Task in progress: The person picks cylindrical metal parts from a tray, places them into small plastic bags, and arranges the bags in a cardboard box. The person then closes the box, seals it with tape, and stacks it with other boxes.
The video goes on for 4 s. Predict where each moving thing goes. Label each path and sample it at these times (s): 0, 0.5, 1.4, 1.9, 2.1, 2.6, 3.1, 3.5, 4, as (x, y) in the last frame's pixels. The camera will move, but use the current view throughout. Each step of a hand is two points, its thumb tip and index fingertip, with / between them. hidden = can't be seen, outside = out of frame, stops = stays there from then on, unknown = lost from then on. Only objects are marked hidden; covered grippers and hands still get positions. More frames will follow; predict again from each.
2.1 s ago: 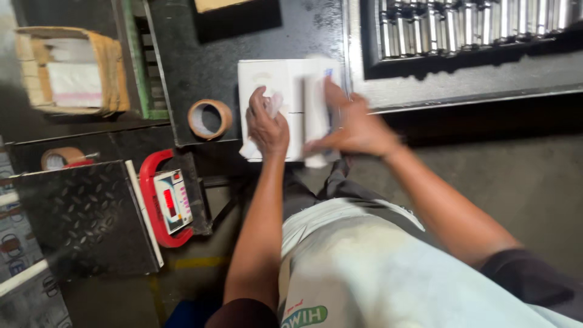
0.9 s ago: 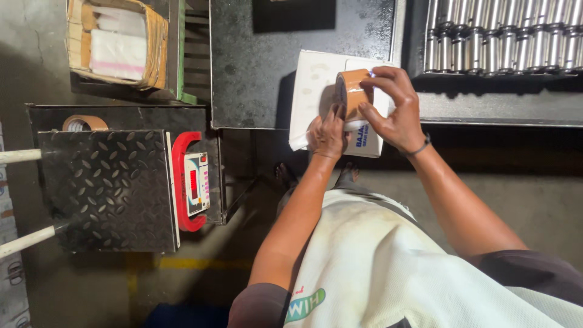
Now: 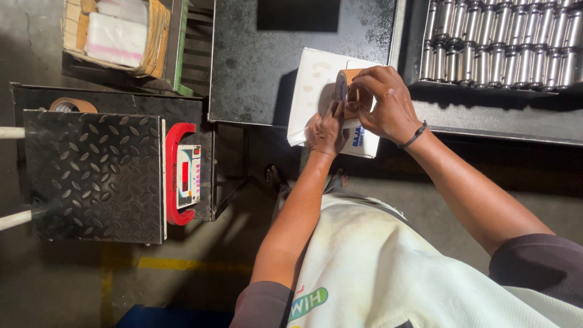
white printed cardboard box: (333, 100) (335, 101) (332, 114) (342, 102) (342, 102) (342, 102) (332, 109) (310, 113) (101, 181)
brown tape roll: (353, 91) (353, 92) (338, 134) (329, 153) (327, 160) (294, 174) (248, 102) stops
bundle of small plastic bags: (298, 137) (297, 136) (306, 146) (310, 170) (312, 178) (267, 187) (305, 183) (289, 175) (156, 231)
left hand: (343, 128)/(343, 100) (344, 128)/(343, 97) (354, 148)/(333, 136) (331, 153)/(315, 152) (331, 159)/(333, 159) (278, 181)/(280, 182) (292, 144)/(304, 145) (295, 172)/(303, 173) (147, 227)/(149, 228)
right hand: (354, 104)/(356, 88) (355, 99)/(357, 86) (293, 64)/(310, 55) (309, 111)/(312, 111) (324, 165)/(327, 163) (287, 171)/(292, 168) (359, 75)/(363, 65) (350, 30)/(334, 50) (48, 101)/(61, 110)

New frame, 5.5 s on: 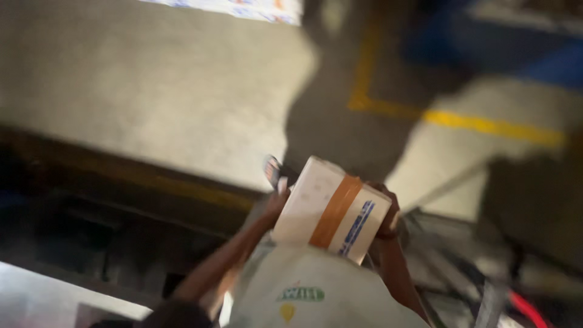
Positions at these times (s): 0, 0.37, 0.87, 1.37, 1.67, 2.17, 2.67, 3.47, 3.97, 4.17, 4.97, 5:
white printed cardboard box: (330, 214) (268, 159) (271, 25) outside outside outside hidden hidden hidden hidden hidden hidden
bundle of small plastic bags: (281, 186) (221, 167) (227, 38) outside (228, 16) (165, 72) (317, 86) (440, 241) (396, 220) (385, 234) (422, 257) (422, 256)
left hand: (297, 199)/(298, 197) (237, 160)/(244, 166) (234, 25)/(245, 41) outside (236, 9)/(229, 6) (178, 75)/(174, 82) (332, 99)/(324, 100) (437, 268)/(435, 263) (394, 246)/(391, 236) (379, 252)/(374, 243) (419, 278)/(417, 273) (419, 277)/(417, 272)
right hand: (396, 194)/(380, 184) (304, 105)/(284, 110) outside unknown

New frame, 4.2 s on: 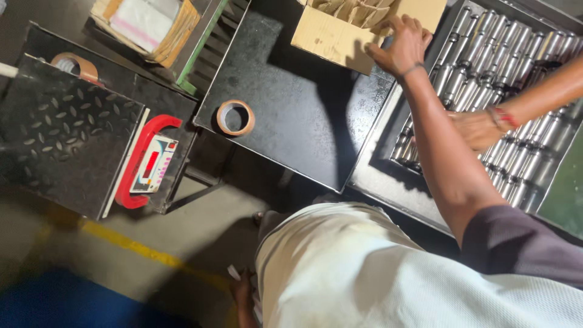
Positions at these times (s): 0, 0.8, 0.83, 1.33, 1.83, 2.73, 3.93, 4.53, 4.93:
bundle of small plastic bags: (239, 278) (210, 254) (209, 254) (234, 242) (284, 256) (260, 164) (264, 157) (235, 275) (253, 185)
cardboard box with dividers and bagged parts: hidden hidden hidden hidden (305, 155) (281, 155) (287, 167) (287, 252) (315, 186)
left hand: (247, 258)/(249, 261) (215, 230)/(216, 229) (215, 230)/(216, 229) (241, 233)/(242, 236) (287, 252)/(282, 249) (266, 152)/(254, 142) (278, 148)/(280, 143) (244, 266)/(238, 266) (255, 178)/(253, 177)
right hand: (365, 51)/(379, 26) (358, 81)/(359, 55) (364, 73)/(361, 53) (270, 215)/(265, 207) (283, 178)/(292, 176) (298, 166)/(300, 164) (297, 179)/(299, 178) (343, 262)/(343, 259) (374, 210)/(374, 209)

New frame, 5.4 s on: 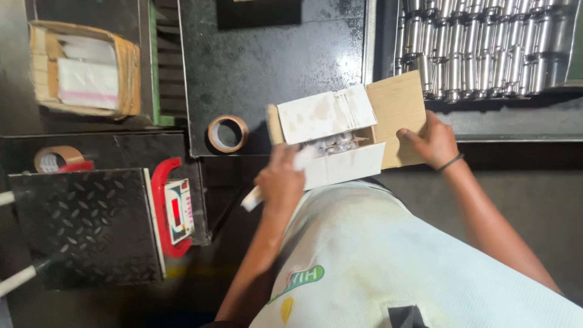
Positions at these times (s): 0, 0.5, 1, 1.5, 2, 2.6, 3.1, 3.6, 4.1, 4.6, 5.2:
bundle of small plastic bags: (282, 175) (268, 186) (277, 220) (282, 201) (280, 151) (282, 145) (290, 131) (330, 132) (329, 109) (339, 109) (299, 149)
cardboard box with dividers and bagged parts: (330, 141) (324, 133) (326, 141) (326, 136) (326, 100) (336, 92) (332, 92) (341, 92) stops
shiny metal cylinder: hidden hidden hidden hidden (400, 76) (400, 76) (400, 76) (400, 76) (400, 76) (391, 107) (331, 132)
small clear plastic bag: hidden hidden hidden hidden hidden hidden hidden (331, 94) (353, 110) (362, 107) (329, 132)
left hand: (299, 170)/(292, 152) (297, 175)/(260, 158) (312, 224)/(257, 187) (286, 197)/(268, 177) (293, 156)/(267, 128) (306, 151)/(280, 124) (303, 127)/(298, 119) (323, 107)/(324, 101) (345, 113)/(335, 112) (356, 110)/(349, 111) (310, 133)/(300, 115)
right hand: (399, 132)/(415, 110) (351, 67)/(371, 41) (361, 126)/(337, 81) (365, 97)/(353, 81) (367, 134)/(386, 104) (380, 119)/(389, 92) (370, 115)/(368, 107) (349, 102)/(350, 102) (381, 108)/(396, 84) (402, 113)/(394, 114) (336, 145)/(331, 115)

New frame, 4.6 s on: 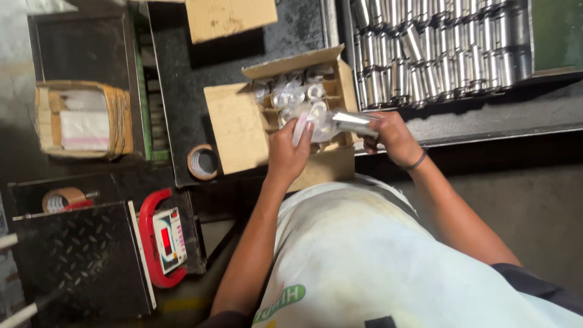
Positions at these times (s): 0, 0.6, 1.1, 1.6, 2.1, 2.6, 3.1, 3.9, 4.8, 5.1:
bundle of small plastic bags: (299, 129) (280, 170) (302, 147) (279, 132) (293, 131) (295, 160) (263, 179) (274, 154) (297, 128) (281, 150)
shiny metal cylinder: (353, 122) (303, 151) hidden hidden hidden hidden hidden hidden hidden hidden
shiny metal cylinder: (374, 87) (374, 87) (374, 87) (374, 87) (364, 104) (306, 139) (282, 147) hidden hidden hidden
shiny metal cylinder: hidden hidden hidden hidden hidden hidden hidden hidden (338, 125) (306, 139)
small clear plastic bag: (321, 125) (303, 151) hidden hidden hidden hidden hidden hidden hidden hidden
small clear plastic bag: hidden hidden (298, 111) (296, 135) (287, 119) (307, 140) (284, 146) hidden hidden hidden
small clear plastic bag: hidden hidden hidden hidden hidden hidden hidden (307, 137) (317, 118) (308, 144)
left hand: (315, 129)/(310, 131) (289, 154)/(279, 138) (291, 127)/(292, 120) (289, 137)/(285, 138) (305, 127)/(301, 127) (300, 145)/(301, 137) (267, 165)/(273, 158) (286, 133)/(288, 135) (312, 127)/(308, 126) (283, 128)/(286, 125)
right hand: (364, 126)/(359, 128) (311, 163)/(302, 135) (313, 121)/(311, 119) (353, 126)/(361, 106) (379, 105)/(372, 117) (326, 138)/(318, 132) (296, 158)/(272, 132) (311, 126)/(316, 122) (356, 122)/(347, 124) (311, 130)/(308, 125)

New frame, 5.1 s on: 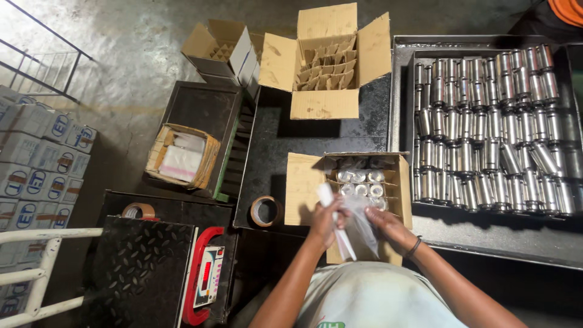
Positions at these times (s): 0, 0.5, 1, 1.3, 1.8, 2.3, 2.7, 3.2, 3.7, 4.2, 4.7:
bundle of small plastic bags: (336, 221) (313, 239) (340, 227) (351, 216) (352, 208) (336, 221) (316, 240) (329, 224) (343, 211) (351, 198) (324, 226)
shiny metal cylinder: (361, 218) (334, 194) hidden hidden hidden hidden hidden hidden hidden hidden hidden
shiny metal cylinder: hidden hidden hidden (471, 191) (464, 189) (364, 223) (337, 188) (333, 194) stops
shiny metal cylinder: hidden hidden hidden hidden hidden hidden hidden (419, 188) (419, 188) (421, 185) (358, 219)
small clear plastic bag: (362, 223) (334, 196) hidden hidden hidden hidden hidden hidden hidden hidden hidden
small clear plastic bag: hidden hidden (349, 207) (363, 222) (374, 212) (363, 229) (337, 190) (333, 194) stops
small clear plastic bag: hidden hidden hidden hidden hidden hidden hidden hidden (361, 216) (370, 204) (354, 227)
left hand: (342, 203)/(345, 201) (314, 216)/(315, 217) (332, 208)/(335, 202) (357, 215)/(355, 206) (362, 207)/(355, 212) (346, 207)/(350, 206) (320, 219)/(322, 220) (323, 207)/(325, 199) (350, 216)/(347, 216) (358, 203)/(356, 205) (327, 204)/(332, 207)
right hand: (367, 210)/(363, 206) (330, 210)/(328, 200) (357, 198)/(357, 200) (371, 223)/(371, 203) (452, 198)/(461, 210) (372, 218)/(365, 216) (328, 193)/(324, 186) (338, 208)/(341, 203) (379, 224)/(382, 205) (420, 196)/(417, 204) (361, 220)/(358, 215)

